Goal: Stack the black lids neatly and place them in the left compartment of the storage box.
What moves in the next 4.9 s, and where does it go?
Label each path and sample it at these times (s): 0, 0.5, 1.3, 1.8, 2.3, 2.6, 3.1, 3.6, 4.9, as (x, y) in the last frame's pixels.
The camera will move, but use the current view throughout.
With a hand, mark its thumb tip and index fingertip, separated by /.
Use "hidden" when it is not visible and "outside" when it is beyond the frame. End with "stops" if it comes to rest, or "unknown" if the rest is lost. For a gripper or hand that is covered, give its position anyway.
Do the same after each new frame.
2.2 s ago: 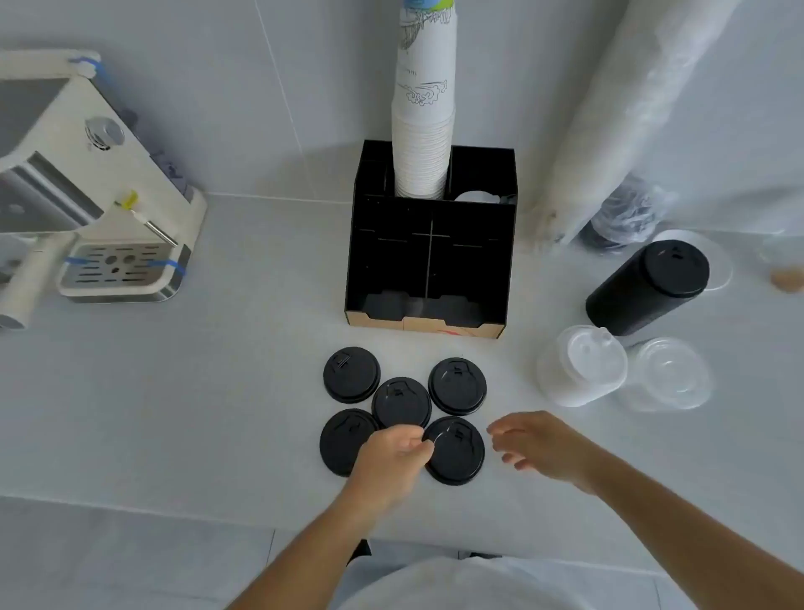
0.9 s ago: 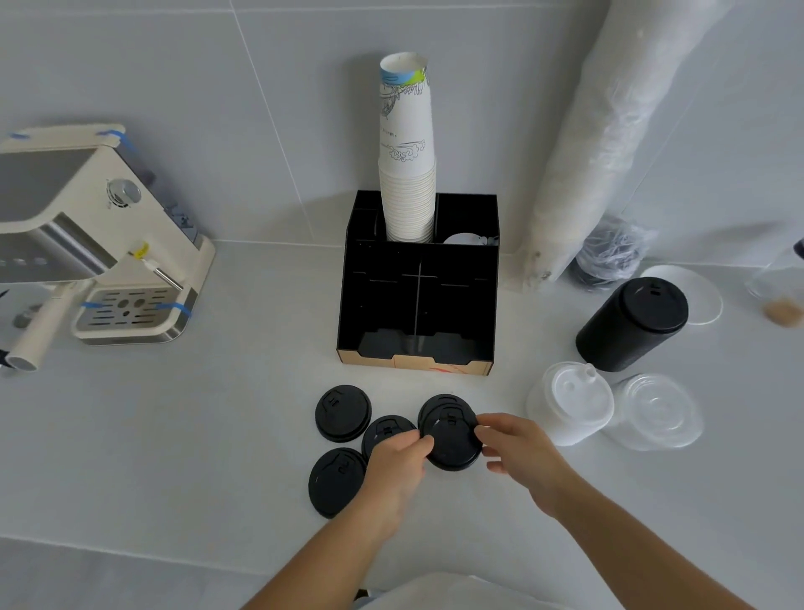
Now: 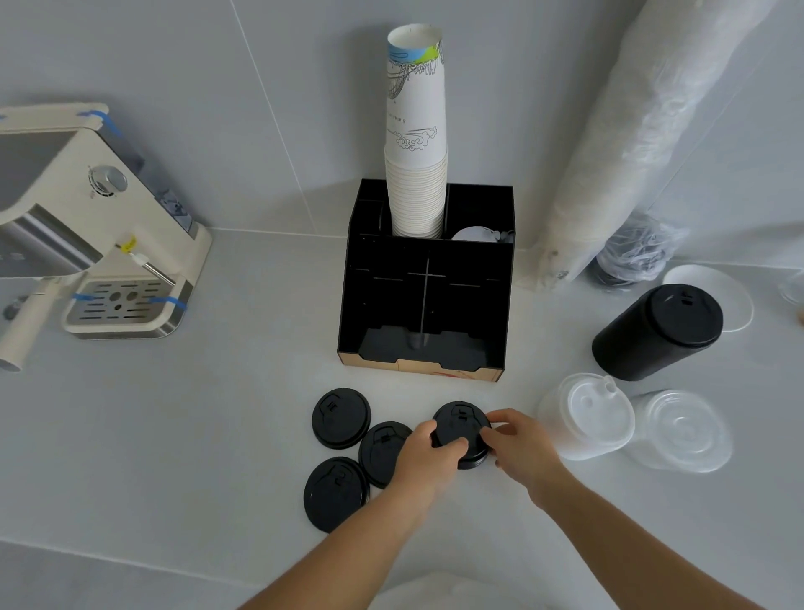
black plastic cup lid: (461, 430) (467, 432) (354, 498) (332, 500) (323, 496) (336, 487) (384, 455) (388, 453) (330, 411)
left hand: (463, 438)/(453, 426) (458, 442)/(459, 440) (327, 495)/(325, 475) (308, 496)/(317, 480) (303, 491)/(308, 478) (317, 490)/(317, 471) (366, 466)/(363, 449) (364, 464)/(372, 462) (310, 413)/(312, 414)
right hand: (484, 431)/(482, 422) (493, 439)/(488, 422) (381, 500)/(384, 485) (365, 503)/(371, 490) (354, 499)/(354, 485) (369, 486)/(364, 467) (413, 441)/(415, 429) (414, 439)/(415, 431) (346, 386)/(344, 379)

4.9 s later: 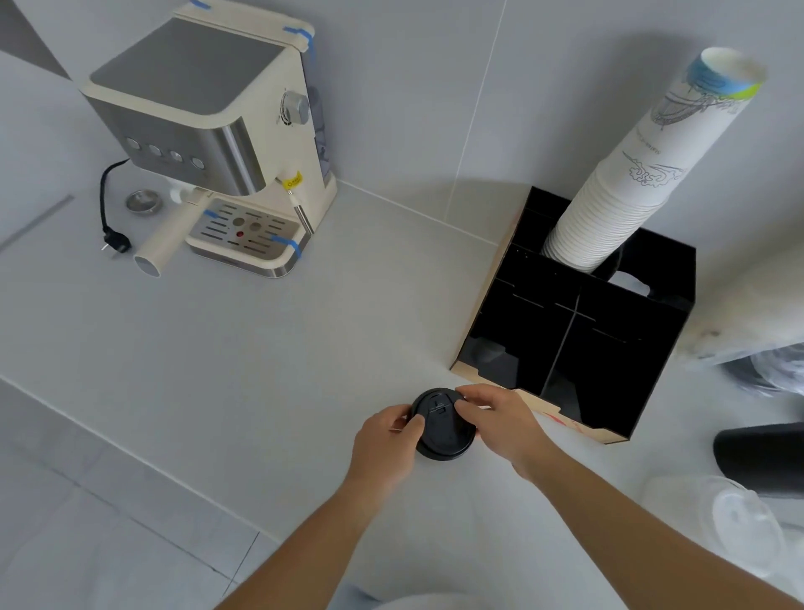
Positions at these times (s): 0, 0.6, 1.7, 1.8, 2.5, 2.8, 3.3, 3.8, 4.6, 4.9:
black plastic cup lid: (442, 421) (436, 423) (438, 424) (437, 424) (448, 427) (471, 435) (533, 444) (582, 422) (521, 342) (512, 340)
left hand: (420, 415)/(427, 419) (412, 415)/(413, 433) (426, 423)/(429, 419) (424, 422)/(426, 424) (432, 418)/(430, 411) (456, 422)/(448, 409) (508, 449)/(495, 420) (556, 424)/(544, 404) (502, 343)/(512, 351) (496, 322)/(488, 338)
right hand: (458, 398)/(453, 388) (441, 399)/(438, 390) (456, 405)/(457, 407) (455, 407)/(453, 414) (465, 412)/(472, 397) (491, 430)/(496, 410) (565, 451)/(565, 431) (614, 440)/(615, 420) (539, 337)/(539, 321) (539, 302)/(528, 332)

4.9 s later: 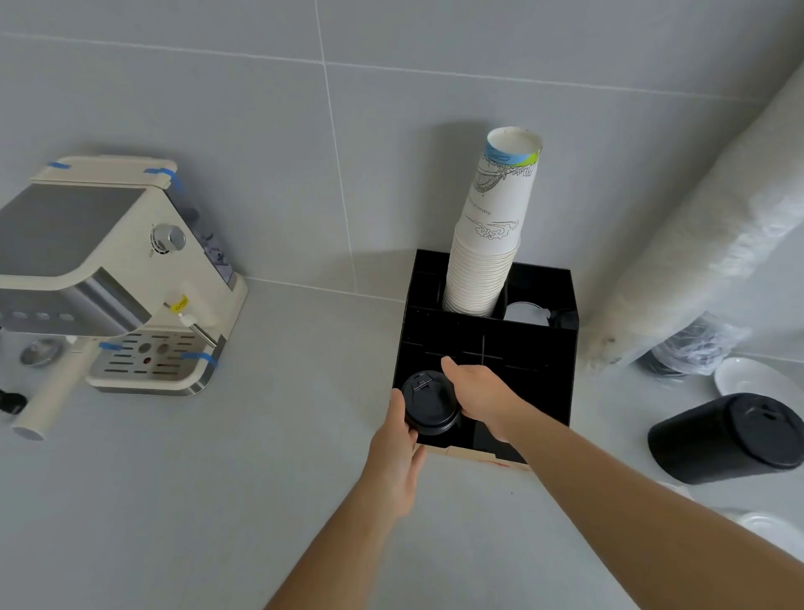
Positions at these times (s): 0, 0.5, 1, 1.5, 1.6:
left hand: (403, 391)/(409, 404) (401, 372)/(424, 391) (395, 377)/(406, 406) (373, 404)/(401, 410) (371, 410)/(400, 414)
right hand: (445, 357)/(443, 389) (439, 352)/(450, 377) (452, 350)/(453, 375) (501, 367)/(473, 383) (520, 375)/(490, 387)

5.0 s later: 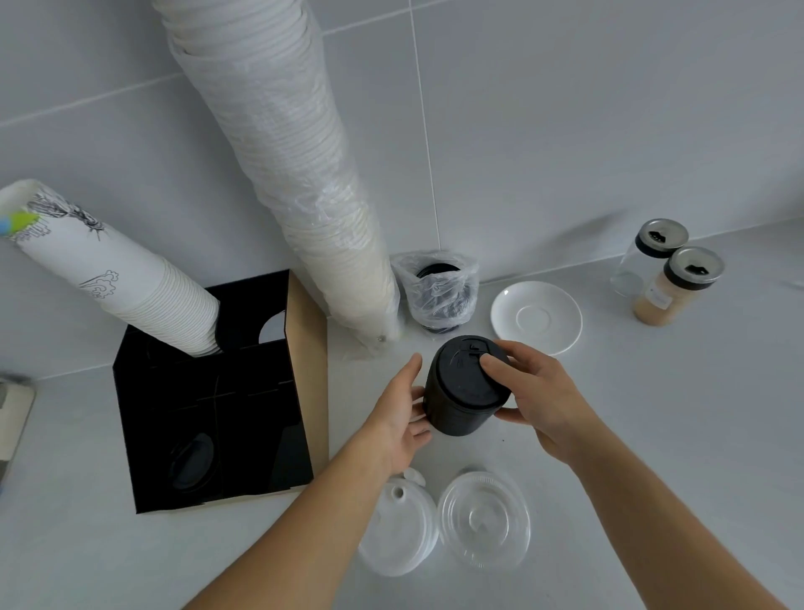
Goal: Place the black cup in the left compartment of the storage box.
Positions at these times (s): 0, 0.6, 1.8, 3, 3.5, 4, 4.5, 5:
tall black cup-shaped stack of lids: (467, 385) (418, 392) (112, 469) (173, 435) (182, 428) (161, 438) (142, 445) (147, 443)
left hand: (423, 357)/(435, 391) (334, 386)/(374, 407) (6, 536)/(103, 500) (105, 453)/(160, 439) (120, 436)/(176, 431) (115, 438)/(146, 436) (103, 449)/(112, 441) (98, 447)/(131, 433)
right hand: (481, 356)/(475, 344) (421, 371)/(411, 355) outside (117, 415)/(125, 410) (128, 410)/(139, 406) (110, 421)/(116, 412) (118, 421)/(121, 412) (120, 418)/(135, 409)

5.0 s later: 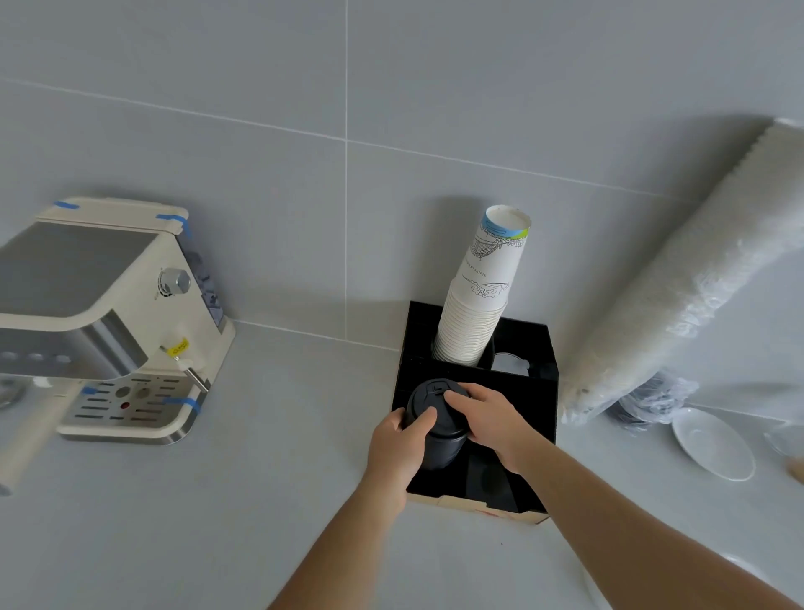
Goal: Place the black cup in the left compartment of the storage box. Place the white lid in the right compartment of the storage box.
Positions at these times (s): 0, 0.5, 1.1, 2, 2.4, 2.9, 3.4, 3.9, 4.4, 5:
stack of white lids: (613, 579) (613, 579) (613, 579) (626, 580) (616, 576) (596, 542) (593, 497) (581, 410) (542, 331) (524, 336)
left hand: (434, 409)/(430, 407) (396, 429)/(400, 423) (462, 486)/(476, 489) (663, 565)/(635, 548) (656, 568)/(615, 551) (631, 545)/(594, 514) (615, 506)/(589, 477) (589, 407)/(597, 401) (553, 326)/(544, 337) (533, 321)/(517, 328)
right hand: (444, 392)/(438, 388) (522, 406)/(510, 397) (726, 553)/(693, 538) (684, 600)/(672, 579) (677, 589)/(656, 572) (662, 571)/(631, 550) (675, 506)/(630, 490) (641, 398)/(607, 385) (578, 309)/(569, 322) (554, 322)/(556, 330)

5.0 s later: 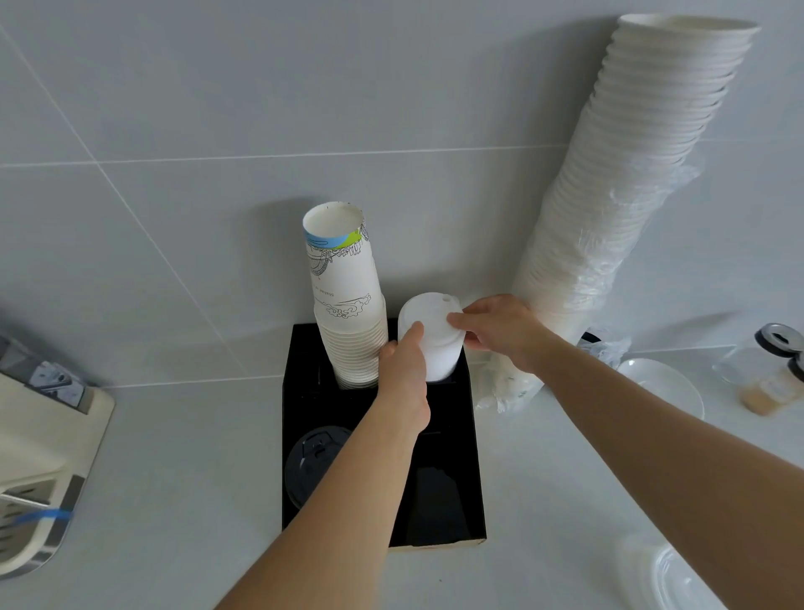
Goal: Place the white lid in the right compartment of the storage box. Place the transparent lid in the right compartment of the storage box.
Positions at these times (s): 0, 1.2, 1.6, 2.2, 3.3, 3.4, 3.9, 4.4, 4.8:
stack of white lids: (431, 335) (427, 351) stops
left hand: (423, 324)/(415, 331) (419, 385)/(435, 383) (425, 374)/(429, 376) (432, 469)/(449, 456) (668, 578)/(623, 550) (676, 580)/(616, 546) (663, 575)/(644, 580) (667, 567)/(642, 572) (660, 556)/(646, 562)
right hand: (448, 319)/(454, 326) (450, 348)/(452, 343) (476, 343)/(479, 373) (649, 419)/(598, 423) (714, 578)/(704, 535) (710, 581)/(694, 533) (705, 582)/(673, 542) (729, 568)/(685, 533) (718, 565)/(682, 531)

